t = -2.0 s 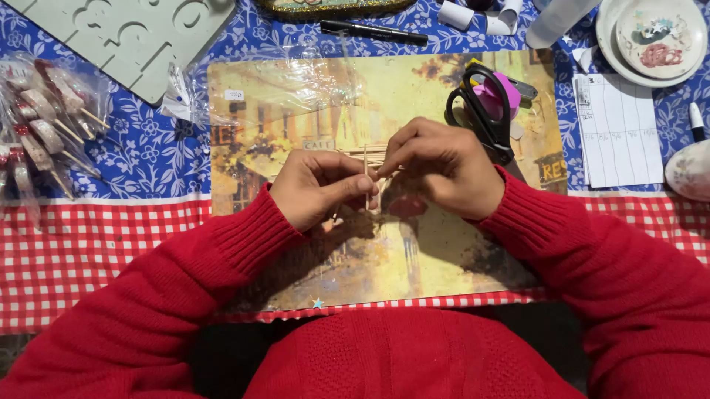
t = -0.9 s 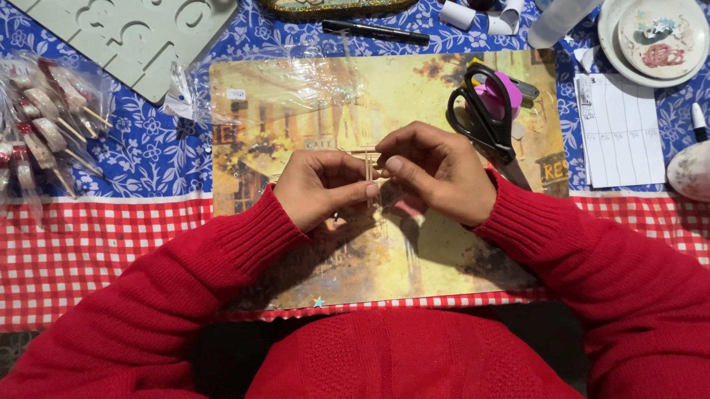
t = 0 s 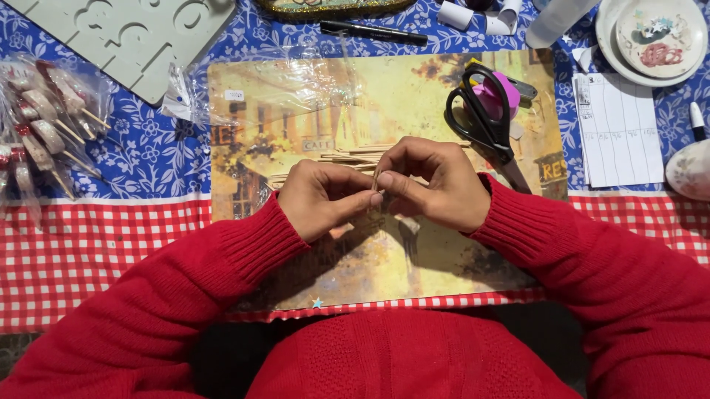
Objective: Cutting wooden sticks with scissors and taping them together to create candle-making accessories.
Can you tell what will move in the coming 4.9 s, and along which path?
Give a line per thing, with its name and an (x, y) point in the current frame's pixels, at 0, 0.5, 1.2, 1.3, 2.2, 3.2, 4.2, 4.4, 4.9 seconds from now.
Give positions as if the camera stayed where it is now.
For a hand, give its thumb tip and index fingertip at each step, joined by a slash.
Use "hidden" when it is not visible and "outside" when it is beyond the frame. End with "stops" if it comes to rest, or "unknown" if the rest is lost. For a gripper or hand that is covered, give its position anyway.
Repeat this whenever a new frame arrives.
black-handled scissors: (496, 139) (496, 139) (496, 139) (496, 139) (496, 139) (513, 150) (472, 249) (451, 242) (420, 250)
short wooden stick: (374, 187) (374, 187) (362, 172) (362, 172) (376, 226) (379, 211) (384, 216) (388, 219) (391, 227)
short wooden stick: (375, 186) (375, 186) (364, 174) (364, 174) hidden (383, 210) (386, 215) (390, 218) (393, 226)
left hand: (375, 197)/(379, 191) (375, 201)/(379, 197) (364, 182)/(366, 172) (365, 183)/(367, 175) (370, 240)/(359, 238) (374, 221)/(376, 223) (376, 229)/(380, 226) (378, 231)/(382, 228) (381, 237)/(386, 237)
right hand: (384, 180)/(382, 177) (382, 181)/(381, 178) (376, 192)/(368, 189) (377, 191)/(370, 188) (397, 236)/(400, 226) (526, 113)/(495, 110) (461, 290)/(446, 249) (451, 287)/(436, 254) (420, 305)/(414, 263)

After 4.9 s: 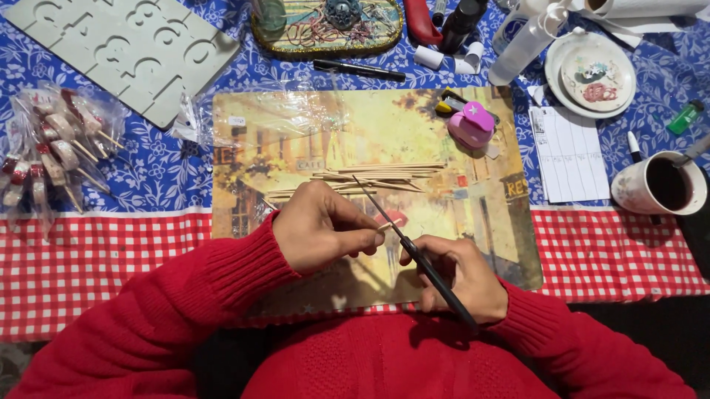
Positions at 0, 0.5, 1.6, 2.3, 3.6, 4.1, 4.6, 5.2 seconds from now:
black-handled scissors: (413, 250) (409, 249) (419, 251) (413, 245) (469, 228) (490, 204) stops
short wooden stick: (384, 227) (384, 227) (385, 219) (389, 218) (380, 206) (384, 214) (381, 203) (378, 219)
short wooden stick: (386, 226) (386, 226) hidden hidden (382, 204) (387, 213) (383, 203) hidden
left hand: (373, 238)/(379, 238) (375, 238)/(381, 236) (383, 222)/(391, 224) (382, 220)/(395, 225) (375, 212)/(384, 222) (382, 211)/(388, 233) (377, 210)/(377, 209) (376, 230)/(375, 225)
right hand: (412, 305)/(405, 264) (411, 301)/(399, 264) (414, 288)/(414, 272) (409, 282)/(403, 260) (490, 258)/(469, 208) (413, 223)/(402, 193) (394, 208)/(391, 205) (382, 229)/(397, 221)

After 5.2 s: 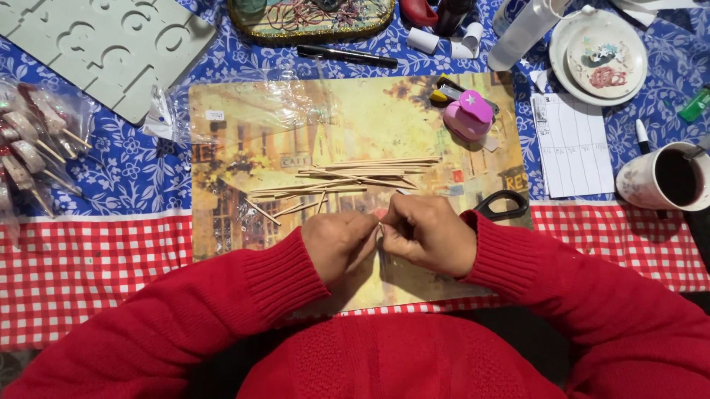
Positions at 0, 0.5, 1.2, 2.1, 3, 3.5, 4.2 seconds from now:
short wooden stick: (379, 224) (377, 228) (376, 226) (376, 224) (368, 198) (366, 184) (347, 161)
short wooden stick: hidden hidden (377, 226) (378, 224) (371, 197) (369, 185) (386, 131)
left hand: (377, 235)/(377, 230) (376, 240)/(365, 242) (372, 229)/(372, 231) (367, 226)/(364, 226) (363, 203)/(378, 199) (363, 191)/(369, 182) (345, 173)/(339, 163)
right hand: (383, 233)/(398, 225) (381, 239)/(394, 230) (386, 223)/(383, 226) (385, 225)/(374, 230) (624, 66)/(617, 59) (393, 202)/(381, 182) (394, 121)/(394, 117)

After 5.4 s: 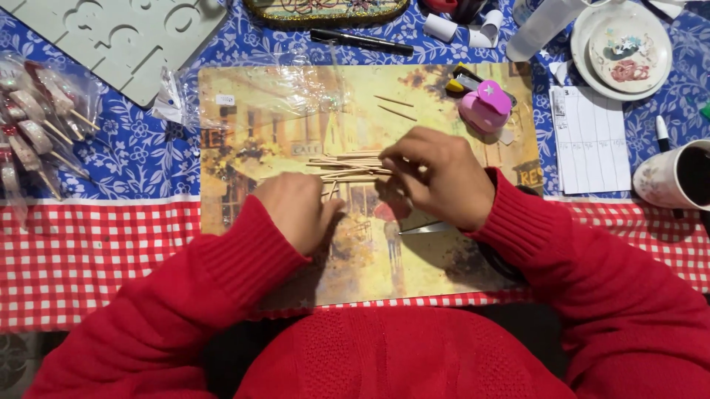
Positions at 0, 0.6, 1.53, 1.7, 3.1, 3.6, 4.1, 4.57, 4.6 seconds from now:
short wooden stick: (397, 113) (397, 113) (393, 118) (395, 122) (364, 174) (361, 167) (359, 163) (360, 169) (360, 169)
thin wooden stick: (332, 191) (356, 193) (356, 174) (356, 176) (361, 163) (356, 158) (353, 154) (354, 160) (354, 160)
left hand: (337, 205)/(305, 211) (345, 213)/(330, 217) (356, 171)/(360, 161) (357, 172)/(363, 167) (363, 173)/(363, 162) (357, 165)/(355, 157) (359, 166)/(356, 159) (358, 167)/(358, 165) (357, 166)/(357, 165)
right hand: (389, 166)/(389, 156) (399, 163)/(398, 158) (398, 123)/(413, 119) (402, 121)/(414, 116) (377, 183)/(373, 174) (375, 185)/(373, 174) (377, 205)/(371, 185) stops

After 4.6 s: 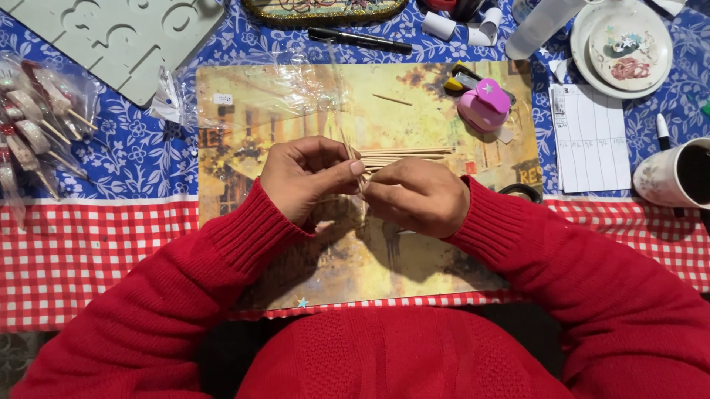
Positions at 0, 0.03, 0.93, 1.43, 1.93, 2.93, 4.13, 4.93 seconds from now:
black-handled scissors: (513, 196) (513, 196) (513, 196) (513, 196) (513, 196) (475, 222) (464, 231) (430, 236)
short wooden stick: (356, 167) (356, 167) (366, 181) (370, 194) (375, 187) (377, 199) (372, 178) (391, 220)
thin wooden stick: (351, 158) (350, 159) (366, 183) (370, 195) (376, 189) (381, 197) (374, 173) (395, 216)
left hand: (354, 165)/(354, 163) (353, 164)/(353, 163) (366, 197)/(364, 195) (371, 210)/(368, 204) (374, 201)/(377, 210) (372, 205)/(379, 214) (372, 188)/(380, 186) (385, 233)/(400, 236)
right hand: (374, 200)/(368, 187) (375, 199)/(370, 187) (382, 169)/(369, 162) (375, 182)/(372, 186) (379, 176)/(379, 182) (480, 251)/(476, 204) (475, 260)/(456, 229) (432, 281)/(415, 242)

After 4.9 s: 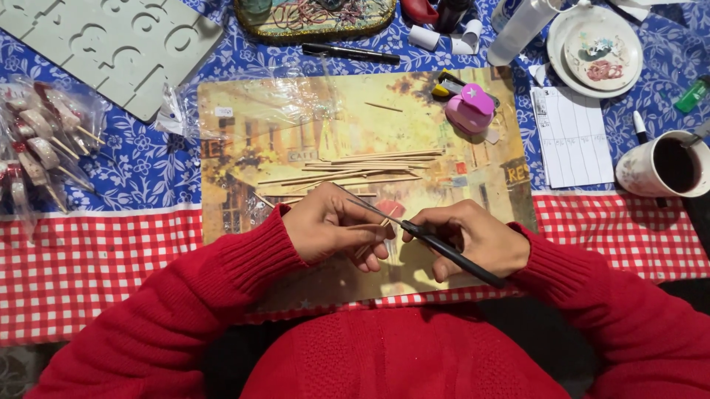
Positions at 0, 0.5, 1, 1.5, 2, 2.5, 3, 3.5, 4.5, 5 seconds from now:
black-handled scissors: (424, 236) (426, 238) (427, 238) (473, 224) (476, 231) stops
short wooden stick: (385, 221) (383, 220) (383, 219) (381, 219) (380, 221) (382, 232) (367, 193) (376, 108) (380, 99) (380, 99)
thin wooden stick: (389, 216) (387, 214) (386, 215) (384, 214) (382, 220) (384, 231) (368, 191) (376, 106) (385, 83) (385, 93)
left hand: (380, 234)/(395, 236) (378, 229)/(390, 234) (379, 229)/(390, 232) (376, 229)/(385, 234) (377, 230)/(385, 235) (377, 238)/(378, 247) (363, 200)/(373, 202) (381, 117)/(382, 121) (296, 212)/(294, 205) (297, 200)/(296, 194)
right hand: (428, 280)/(410, 241) (427, 279)/(422, 245) (429, 276)/(425, 237) (500, 245)/(486, 195) (394, 218)/(384, 208) (395, 226)/(391, 221) (586, 63)/(594, 70) (435, 123)/(442, 114) (396, 88)/(392, 85) (392, 101)/(387, 88)

